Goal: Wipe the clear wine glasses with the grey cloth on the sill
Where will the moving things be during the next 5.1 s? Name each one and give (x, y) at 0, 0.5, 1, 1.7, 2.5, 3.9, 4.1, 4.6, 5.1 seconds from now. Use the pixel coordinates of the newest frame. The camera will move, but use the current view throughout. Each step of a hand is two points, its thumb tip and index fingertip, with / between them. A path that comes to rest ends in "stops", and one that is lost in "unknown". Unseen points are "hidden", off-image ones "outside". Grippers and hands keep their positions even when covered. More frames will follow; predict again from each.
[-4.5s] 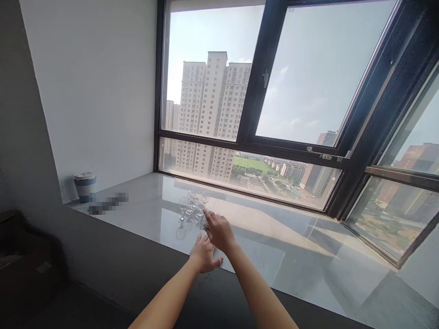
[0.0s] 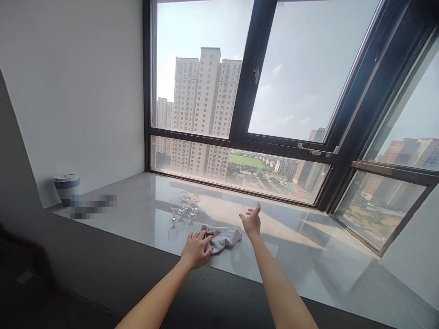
grey cloth: (222, 239) (222, 239) (222, 239) (222, 239) (214, 238) stops
clear wine glass: (250, 219) (265, 228) (266, 219) stops
clear wine glass: (174, 215) (174, 215) (174, 215) (174, 215) (174, 215) (184, 221) (193, 226) stops
left hand: (212, 247)/(214, 236) (213, 247)/(214, 236) (213, 248)/(214, 236) (212, 247)/(213, 235) (207, 243)/(211, 235) (190, 237)/(189, 235) (198, 246)/(197, 241) (198, 248)/(198, 243) (197, 249)/(197, 244)
right hand: (241, 213)/(257, 202) (258, 220)/(275, 214) (259, 213)/(276, 210) (259, 212)/(277, 210) (218, 240)/(222, 224) (222, 240)/(224, 226) stops

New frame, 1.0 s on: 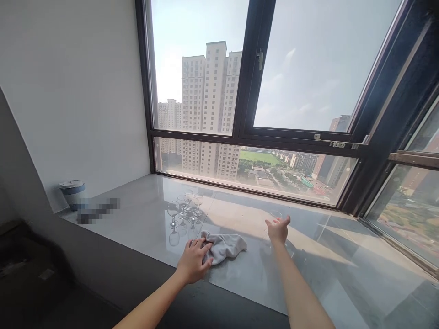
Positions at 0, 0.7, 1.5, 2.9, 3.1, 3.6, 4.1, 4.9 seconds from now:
grey cloth: (225, 248) (225, 248) (214, 246) stops
clear wine glass: (173, 218) (173, 218) (173, 218) (182, 227) (190, 234) (192, 234) (191, 237) (191, 238)
left hand: (211, 259)/(214, 245) (211, 258)/(213, 244) (204, 254)/(209, 244) (188, 245)/(187, 242) (196, 257)/(196, 250) (195, 259)/(195, 252) stops
right hand: (266, 219)/(287, 214) (265, 217)/(288, 216) (218, 250)/(223, 231) (223, 249)/(226, 233) (223, 251)/(225, 234) (224, 251)/(226, 234) (223, 250)/(226, 234) (219, 247)/(226, 233)

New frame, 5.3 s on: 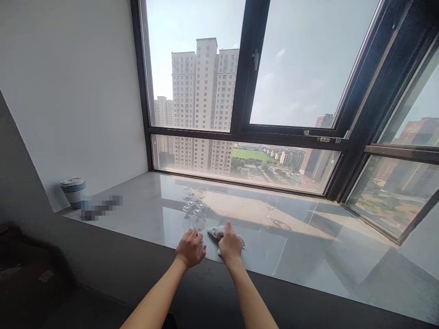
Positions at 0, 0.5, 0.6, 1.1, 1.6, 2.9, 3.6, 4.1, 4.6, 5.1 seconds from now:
grey cloth: (219, 236) (188, 218) (189, 218) (189, 218) (190, 216) (191, 217) hidden hidden hidden hidden
right hand: (228, 238)/(228, 221) (197, 223)/(190, 200) (198, 224)/(192, 200) (193, 217)/(194, 196) (195, 220)/(187, 199) (192, 214)/(186, 199) (197, 219)/(185, 199) (194, 221)/(186, 202) (195, 224)/(186, 202) (194, 226)/(187, 202)

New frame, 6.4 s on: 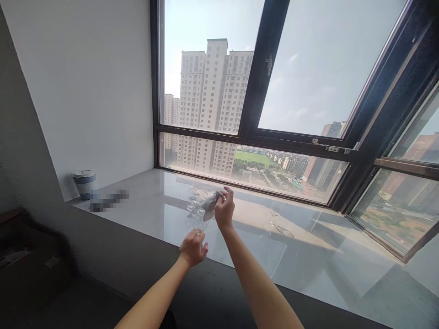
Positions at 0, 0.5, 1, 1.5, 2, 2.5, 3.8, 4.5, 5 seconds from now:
grey cloth: (211, 205) (207, 229) (215, 237) (219, 238) (223, 239) (227, 240) (226, 239) (221, 245) (221, 240)
clear wine glass: (200, 221) (182, 223) (187, 234) (215, 223) (228, 226) (277, 226) (281, 226) (276, 225) (276, 225)
left hand: (205, 243)/(205, 241) (196, 225)/(201, 225) (205, 230)/(207, 224) (215, 235)/(220, 228) (231, 252)/(237, 239) (231, 260)/(235, 248) (229, 262)/(235, 248) (213, 234)/(214, 227) (206, 225)/(209, 221)
right hand: (223, 198)/(226, 186) (211, 229)/(214, 217) (221, 226)/(224, 217) (210, 230)/(223, 206) (220, 230)/(231, 208) (271, 220)/(289, 216) (276, 218)/(293, 215) (229, 241)/(231, 226) (222, 243)/(228, 227)

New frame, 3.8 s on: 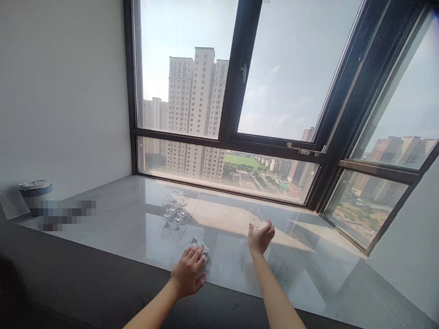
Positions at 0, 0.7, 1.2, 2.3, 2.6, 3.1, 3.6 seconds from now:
grey cloth: (200, 249) (193, 258) (194, 252) (197, 248) stops
clear wine glass: (177, 218) (177, 218) (177, 218) (176, 223) (176, 232) (175, 230) (178, 231)
left hand: (202, 276)/(208, 259) (186, 246)/(189, 237) (180, 235)/(184, 231) (178, 240)/(181, 235) (177, 247)/(178, 248) (181, 251)/(184, 240) (179, 250)/(182, 246)
right hand: (252, 223)/(268, 218) (202, 252)/(205, 235) (195, 255)/(201, 237) (200, 254)/(203, 237) (200, 254)/(202, 239) (199, 255)/(201, 240) (202, 252)/(204, 240)

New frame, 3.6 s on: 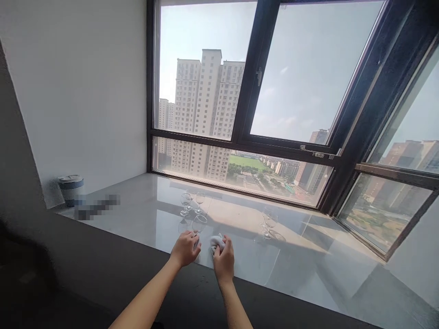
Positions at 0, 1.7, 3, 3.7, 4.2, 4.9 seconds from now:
grey cloth: (217, 242) (192, 216) (197, 212) (209, 218) (197, 232) (204, 233)
clear wine glass: (199, 226) hidden hidden (187, 224) (175, 220) (177, 231)
right hand: (222, 246)/(223, 236) (192, 224)/(188, 208) (199, 213)/(198, 203) (226, 212)/(230, 206) (200, 228)/(204, 222) (176, 234)/(194, 207)

